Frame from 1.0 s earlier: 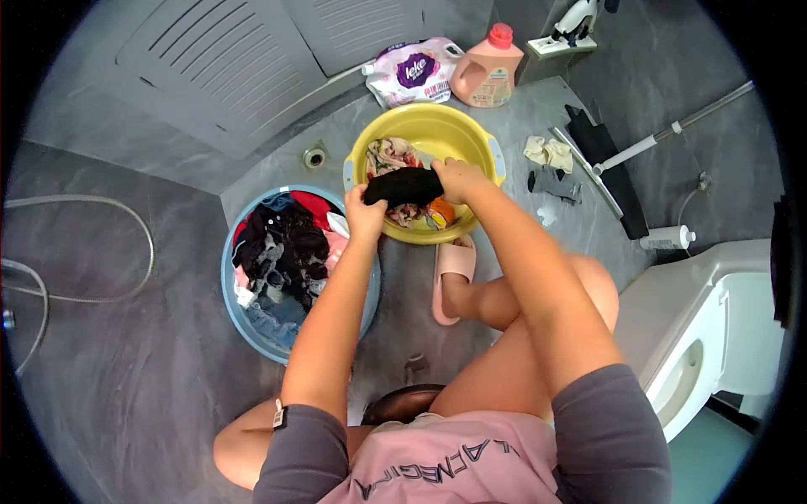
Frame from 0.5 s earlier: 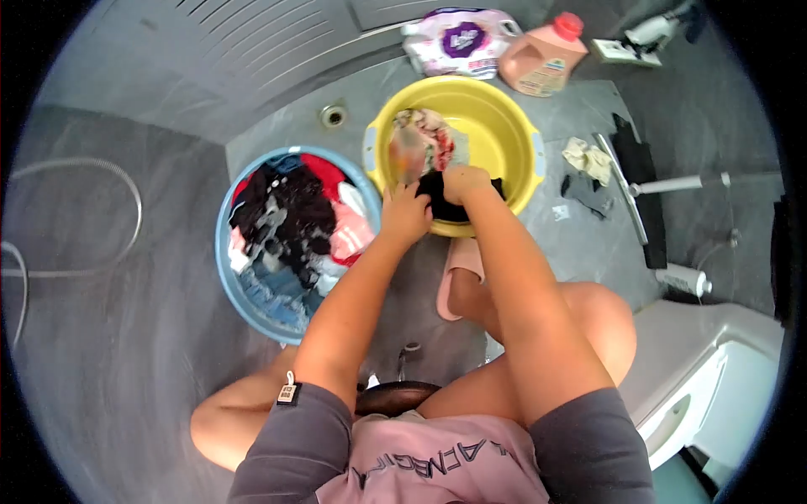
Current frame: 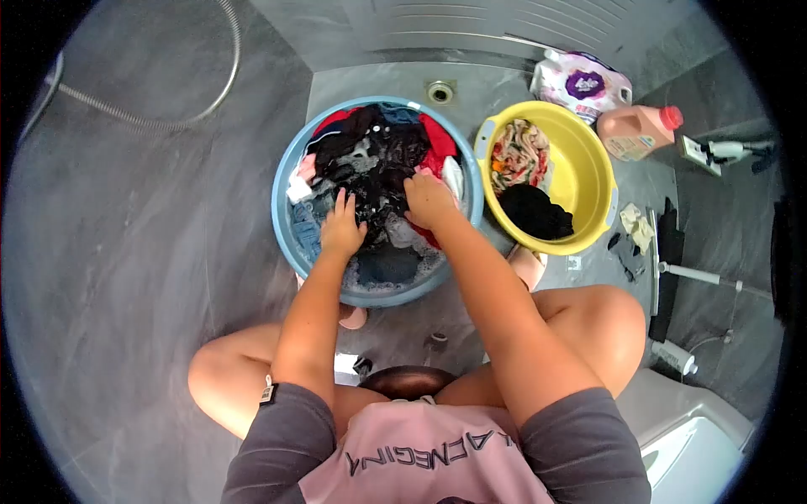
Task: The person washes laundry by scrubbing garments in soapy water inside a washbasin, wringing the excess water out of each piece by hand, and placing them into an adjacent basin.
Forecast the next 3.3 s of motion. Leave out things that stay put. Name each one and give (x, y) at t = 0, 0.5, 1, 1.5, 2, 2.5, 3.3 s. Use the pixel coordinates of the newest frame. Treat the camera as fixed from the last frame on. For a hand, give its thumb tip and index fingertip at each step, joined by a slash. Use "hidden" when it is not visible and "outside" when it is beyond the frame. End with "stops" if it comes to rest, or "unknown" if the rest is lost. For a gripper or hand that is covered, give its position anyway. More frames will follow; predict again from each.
large black garment: (376, 174) (363, 183) (362, 189) (362, 184) (363, 177) (384, 176) (348, 177)
pink garment: (431, 171) (431, 171) (431, 171) (431, 171) (431, 171) (419, 176) (393, 185)
blue denim garment: (359, 256) (359, 256) (359, 256) (359, 256) (342, 247) (348, 244) (317, 258)
left hand: (362, 225)/(351, 196) (343, 219)/(340, 215) (318, 200)/(314, 202) (306, 212)/(307, 210) (335, 247)/(335, 236) (342, 249)/(336, 233) (373, 232)/(362, 207)
right hand: (414, 198)/(411, 188) (371, 132)/(378, 130) (361, 251)/(381, 205) (403, 173)/(411, 181) (365, 245)/(363, 231) (438, 182)/(459, 174) (375, 169)/(377, 181)

